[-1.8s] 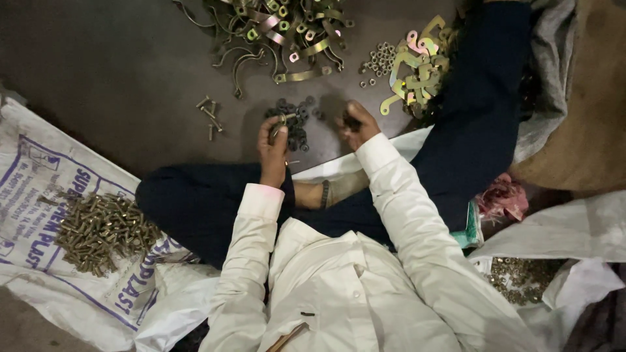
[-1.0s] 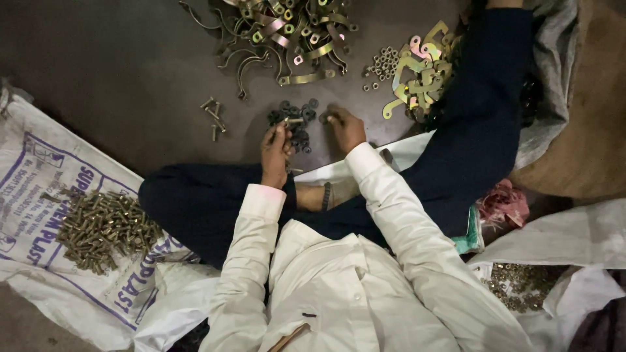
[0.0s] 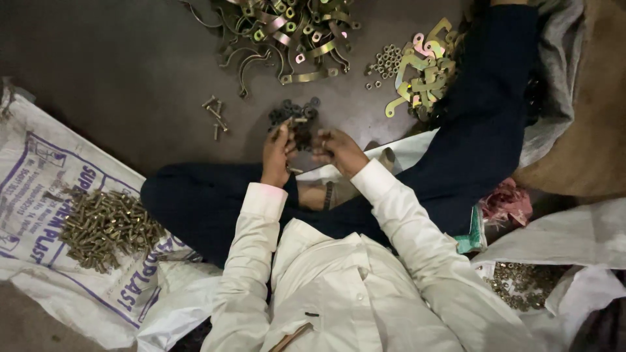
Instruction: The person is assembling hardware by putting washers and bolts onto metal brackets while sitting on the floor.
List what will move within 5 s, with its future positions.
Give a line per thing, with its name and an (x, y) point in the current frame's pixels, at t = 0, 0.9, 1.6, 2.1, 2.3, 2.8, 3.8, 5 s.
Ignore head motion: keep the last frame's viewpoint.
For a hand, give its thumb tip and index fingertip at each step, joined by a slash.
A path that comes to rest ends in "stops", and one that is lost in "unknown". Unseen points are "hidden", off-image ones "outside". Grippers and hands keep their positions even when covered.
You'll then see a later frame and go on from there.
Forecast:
curved clamp half with two bolts: (284, 139) (285, 140) (289, 143) (287, 143) (287, 143) (300, 146) (282, 149) (295, 150)
flat hook-shaped plate: hidden hidden hidden hidden hidden (344, 122) (279, 131) (304, 141)
flat hook-shaped plate: hidden hidden hidden hidden hidden (346, 99) (307, 171) (298, 161)
left hand: (285, 127)/(293, 121) (279, 128)/(289, 120) (286, 130)/(293, 124) (286, 131)/(292, 124) (288, 131)/(293, 125) (296, 132)/(307, 127) (270, 127)/(284, 128) (296, 133)/(306, 132)
right hand: (324, 139)/(317, 132) (418, 95)/(416, 87) (428, 81)/(429, 78) (400, 99)/(409, 79) (395, 95)/(406, 75) (358, 106)/(347, 113) (311, 174)/(305, 170) (320, 132)/(318, 120)

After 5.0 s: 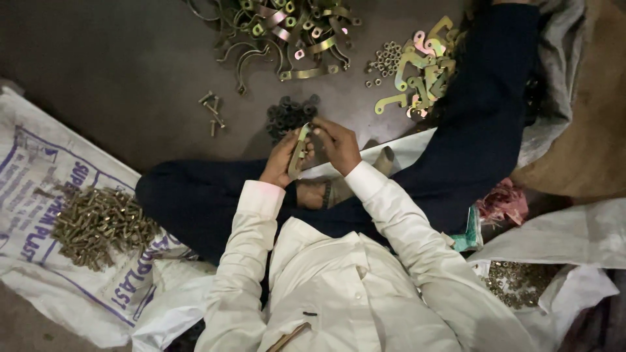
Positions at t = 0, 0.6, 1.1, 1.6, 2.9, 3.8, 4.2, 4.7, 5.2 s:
curved clamp half with two bolts: (292, 150) (289, 146) (286, 143) (282, 143) (287, 145) (283, 138) (304, 158) (297, 146) (291, 141)
curved brass clamp half: (308, 73) (308, 73) (308, 73) (308, 73) (314, 132) (317, 137) (317, 158) (304, 147) (297, 136)
flat hook-shaped plate: (301, 140) (293, 137) (288, 133) (284, 134) (290, 133) (299, 129) hidden hidden hidden
small hex nut: (369, 83) (369, 83) (369, 83) (369, 83) (369, 83) (369, 83) (369, 83) (363, 94) (357, 103)
left hand: (294, 132)/(304, 131) (284, 127)/(296, 132) (279, 126)/(290, 129) (274, 127)/(282, 122) (280, 126)/(291, 122) (265, 127)/(291, 116) (301, 132)/(316, 139) (293, 139)/(304, 127) (306, 148)/(297, 122)
right hand: (318, 132)/(316, 119) (328, 142)/(323, 128) (293, 175)/(289, 163) (343, 73)/(331, 57) (329, 150)/(327, 136) (319, 146)/(314, 131) (315, 179)/(316, 125) (354, 98)/(361, 83) (351, 108)/(352, 96)

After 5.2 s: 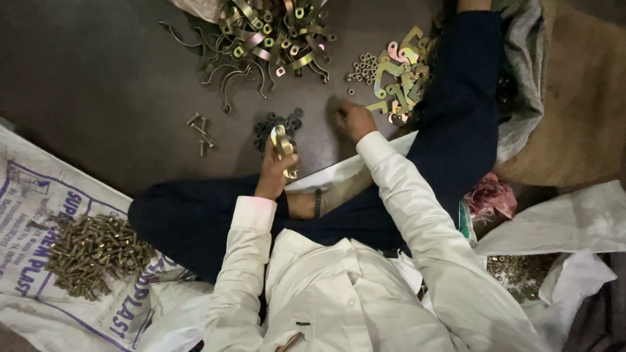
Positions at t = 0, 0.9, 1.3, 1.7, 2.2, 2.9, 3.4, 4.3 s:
curved clamp half with two bolts: (279, 152) (293, 148) (299, 152) (300, 151) (299, 152) (295, 145) (279, 141) (270, 140)
curved brass clamp half: (285, 147) (302, 146) (312, 147) (312, 149) (310, 151) (307, 144) (286, 135) (278, 135)
left hand: (294, 158)/(283, 133) (317, 159)/(291, 129) (319, 163)/(298, 130) (323, 163)/(298, 130) (320, 162)/(298, 131) (316, 156)/(289, 126) (299, 148)/(283, 127) (291, 147)/(267, 123)
right hand: (337, 116)/(337, 104) (307, 143)/(305, 133) (317, 129)/(318, 133) (320, 142)/(321, 136) (312, 143)/(316, 144) (309, 133)/(310, 131) (305, 170)/(301, 163) (296, 180)/(301, 165)

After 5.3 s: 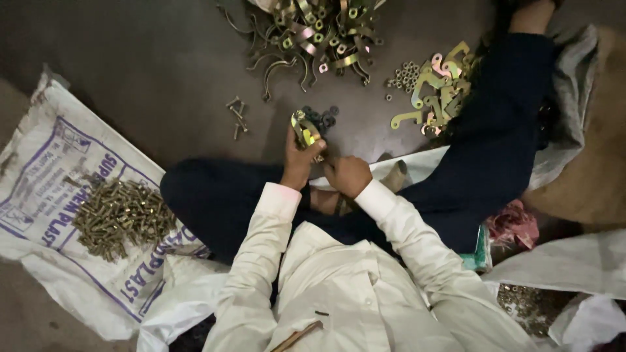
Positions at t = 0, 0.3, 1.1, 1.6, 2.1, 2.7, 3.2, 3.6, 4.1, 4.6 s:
curved clamp half with two bolts: (302, 134) (300, 136) (301, 131) (378, 135) hidden hidden hidden hidden hidden hidden
curved brass clamp half: (310, 130) (309, 132) (310, 128) (383, 137) hidden hidden hidden hidden hidden hidden
curved brass clamp half: (345, 62) (345, 62) (345, 62) (345, 62) (345, 62) (344, 75) (325, 136) (350, 149) (342, 149) (333, 149)
brass bolt: (236, 131) (236, 131) (236, 131) (236, 131) (236, 131) (236, 131) (236, 131) (249, 137) (297, 131) (347, 124)
brass bolt: (243, 125) (243, 125) (243, 125) (243, 125) (243, 125) (243, 125) (243, 125) (280, 127) (323, 130) (362, 132)
left hand: (323, 145)/(306, 119) (322, 144)/(305, 120) (319, 141)/(304, 118) (348, 170)/(349, 151) (347, 172)/(346, 151) (336, 149)/(333, 135) (327, 136)/(336, 143) (348, 164)/(346, 147) (348, 173)/(347, 151) (330, 156)/(333, 153)
right hand: (325, 169)/(329, 165) (320, 163)/(323, 155) (313, 160)/(324, 166) (370, 131)/(377, 125) (263, 205)/(243, 197) (337, 78)/(344, 64) (325, 123)/(321, 111) (263, 148)/(247, 128) (295, 137)/(297, 132) (364, 136)/(360, 136)

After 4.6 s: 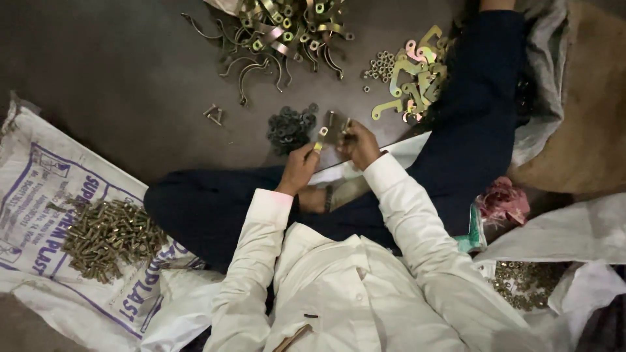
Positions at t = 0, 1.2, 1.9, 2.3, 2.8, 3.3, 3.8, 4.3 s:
curved brass clamp half: (319, 145) (315, 145) (287, 126) (292, 129) (277, 128) (286, 131) (291, 138) (300, 145)
brass bolt: (331, 118) (323, 135) (275, 119) (280, 119) (288, 118) (295, 116) (304, 123) (317, 130)
brass bolt: (346, 125) hidden (310, 149) (308, 149) (303, 155) (299, 160) (301, 171) hidden
left hand: (316, 152)/(319, 149) (314, 149)/(320, 152) (294, 132)/(292, 123) (297, 135)/(296, 125) (286, 134)/(284, 119) (292, 134)/(285, 117) (290, 129)/(297, 125) (298, 134)/(306, 132)
right hand: (350, 129)/(346, 129) (328, 138)/(324, 124) (318, 148)/(314, 149) (311, 149)/(320, 142) (318, 117)/(311, 101) (350, 117)/(345, 109) (330, 124)/(334, 119) (316, 135)/(316, 116)

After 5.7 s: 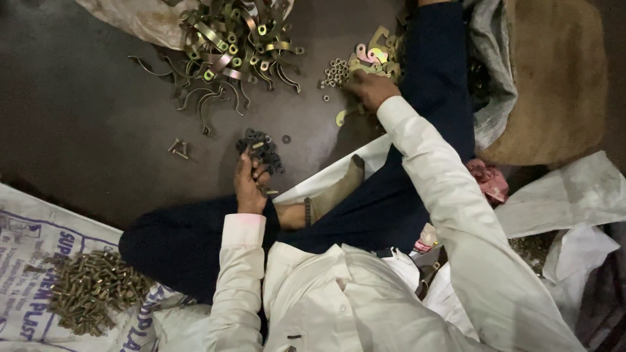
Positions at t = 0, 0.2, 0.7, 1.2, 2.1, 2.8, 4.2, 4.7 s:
flat hook-shaped plate: (349, 111) (349, 111) (349, 111) (339, 119) (261, 169) (274, 198) (259, 188) (254, 189)
flat hook-shaped plate: (361, 68) (361, 68) (352, 82) (323, 106) (262, 156) (266, 161) (258, 162) (255, 163)
left hand: (243, 156)/(252, 145) (245, 157)/(253, 146) (247, 159)/(255, 148) (249, 157)/(257, 149) (243, 157)/(253, 151) (255, 156)/(269, 153) (243, 158)/(253, 156) (241, 160)/(255, 156)
right hand: (363, 96)/(344, 84) (363, 94)/(350, 86) (356, 98)/(345, 89) (350, 121)/(346, 112) (264, 162)/(271, 166) (283, 187)/(280, 187) (284, 185)/(278, 180) (267, 203)/(260, 191)

